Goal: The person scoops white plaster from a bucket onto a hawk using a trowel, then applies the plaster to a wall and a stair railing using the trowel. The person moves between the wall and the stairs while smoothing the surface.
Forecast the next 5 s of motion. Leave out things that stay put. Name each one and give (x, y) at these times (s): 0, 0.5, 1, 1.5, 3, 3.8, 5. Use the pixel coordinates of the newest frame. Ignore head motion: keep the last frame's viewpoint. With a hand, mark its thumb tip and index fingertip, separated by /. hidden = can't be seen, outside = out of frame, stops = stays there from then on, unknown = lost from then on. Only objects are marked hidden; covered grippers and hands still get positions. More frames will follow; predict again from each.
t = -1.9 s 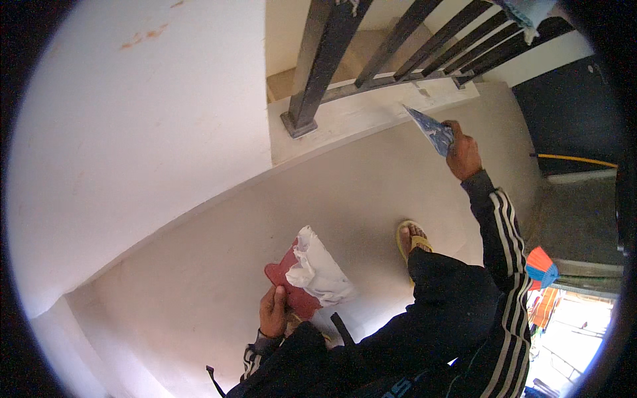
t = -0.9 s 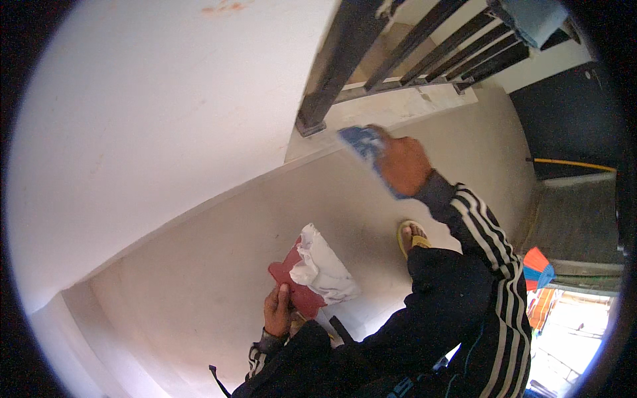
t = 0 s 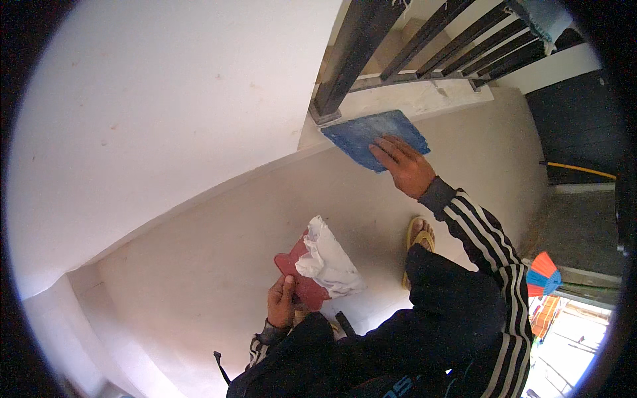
blue plastering trowel: (375, 138) (387, 162) (389, 160) (382, 158) (434, 174) (457, 178) (472, 229)
red hawk with white plaster: (317, 265) (315, 266) (314, 266) (314, 266) (305, 266) (370, 232) (377, 238)
left hand: (289, 276)/(300, 279) (288, 279)/(297, 274) (287, 281)/(297, 275) (287, 281)/(297, 276) (279, 281)/(291, 276) (341, 228)/(334, 236) (343, 215)/(343, 236)
right hand: (393, 166)/(373, 146) (397, 185)/(378, 169) (400, 181)/(377, 164) (399, 179)/(371, 164) (448, 179)/(442, 154) (484, 186)/(474, 175) (499, 242)/(487, 239)

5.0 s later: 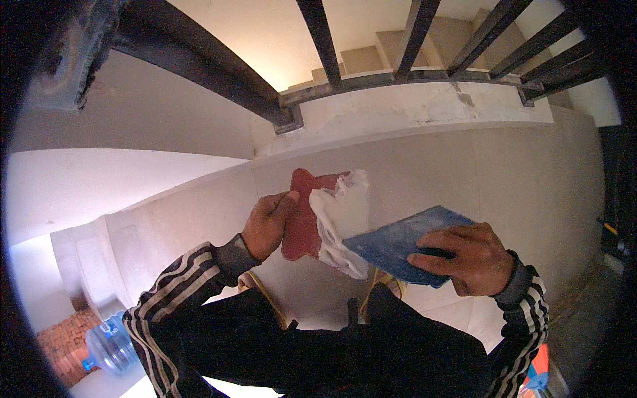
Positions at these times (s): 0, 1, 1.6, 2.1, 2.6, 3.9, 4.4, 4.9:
blue plastering trowel: (413, 244) (463, 137) (457, 130) (506, 151) (485, 138) (477, 126) (474, 130) (514, 145)
red hawk with white plaster: (327, 219) (319, 218) stops
left hand: (294, 193)/(305, 209) (284, 198)/(293, 215) (281, 199)/(288, 213) stops
right hand: (453, 273)/(416, 260) (464, 163)/(445, 138) (461, 156)/(441, 132) (513, 178)/(499, 152) (491, 167)/(473, 145) (479, 155)/(466, 131) (480, 161)/(466, 137) (517, 176)/(508, 147)

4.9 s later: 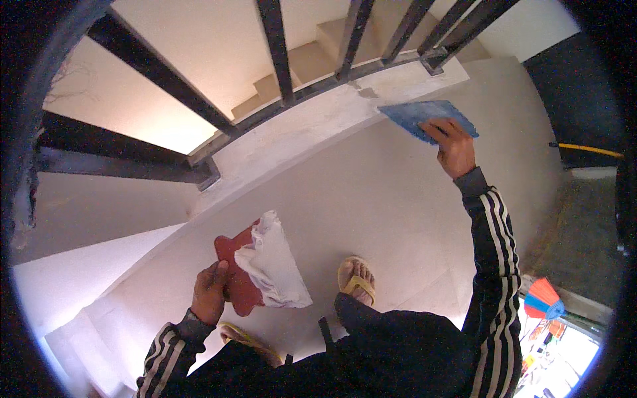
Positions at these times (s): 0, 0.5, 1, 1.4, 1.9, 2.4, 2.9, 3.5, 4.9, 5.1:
blue plastering trowel: (428, 119) (430, 128) (409, 134) (418, 97) (362, 136) (372, 130) (402, 105) (409, 133) (473, 107) (451, 96)
left hand: (222, 262)/(235, 272) (220, 264)/(233, 274) (221, 263)/(234, 273) (223, 262)/(237, 273) (227, 257)/(243, 262) (226, 256)/(243, 264) (228, 256)/(239, 270) (227, 256)/(240, 262) (218, 267)/(230, 285) (214, 261)/(226, 279)
right hand: (441, 147)/(423, 124) (442, 153)/(422, 138) (420, 159)/(401, 141) (425, 105)/(426, 93) (366, 130)/(367, 118) (394, 152)/(380, 136) (416, 123)/(396, 107) (422, 152)/(399, 137) (479, 134)/(463, 113) (459, 122)/(439, 101)

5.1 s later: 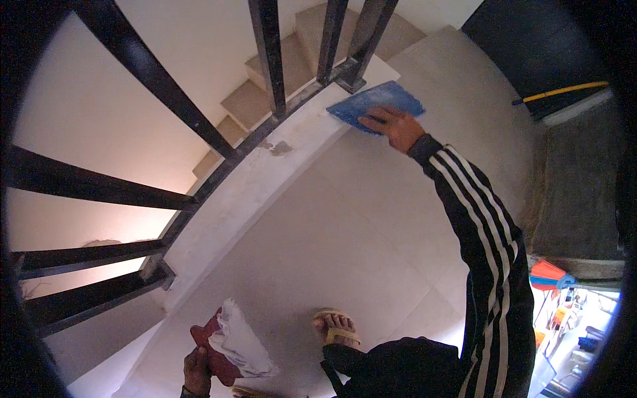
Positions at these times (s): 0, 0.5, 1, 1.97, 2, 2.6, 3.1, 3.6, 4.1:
blue plastering trowel: (376, 106) (344, 130) (326, 143) (389, 101) (390, 101) (288, 173) (358, 258) (295, 318) (321, 330)
red hawk with white plaster: (231, 344) (230, 348) (230, 351) (229, 353) (229, 353) (225, 357) (223, 358) (234, 358) (262, 338)
left hand: (197, 347)/(214, 357) (197, 352)/(211, 359) (197, 355)/(213, 361) (200, 359)/(214, 364) (201, 359)/(214, 363) (198, 360)/(211, 364) (195, 367)/(210, 365) (196, 360)/(212, 354) (226, 328)/(236, 328)
right hand: (396, 132)/(364, 119) (369, 157)/(334, 147) (344, 174)/(313, 160) (388, 96)/(379, 71) (388, 97)/(378, 73) (306, 186)/(287, 168) (382, 254)/(381, 233) (339, 315)/(293, 298) (369, 329)/(331, 323)

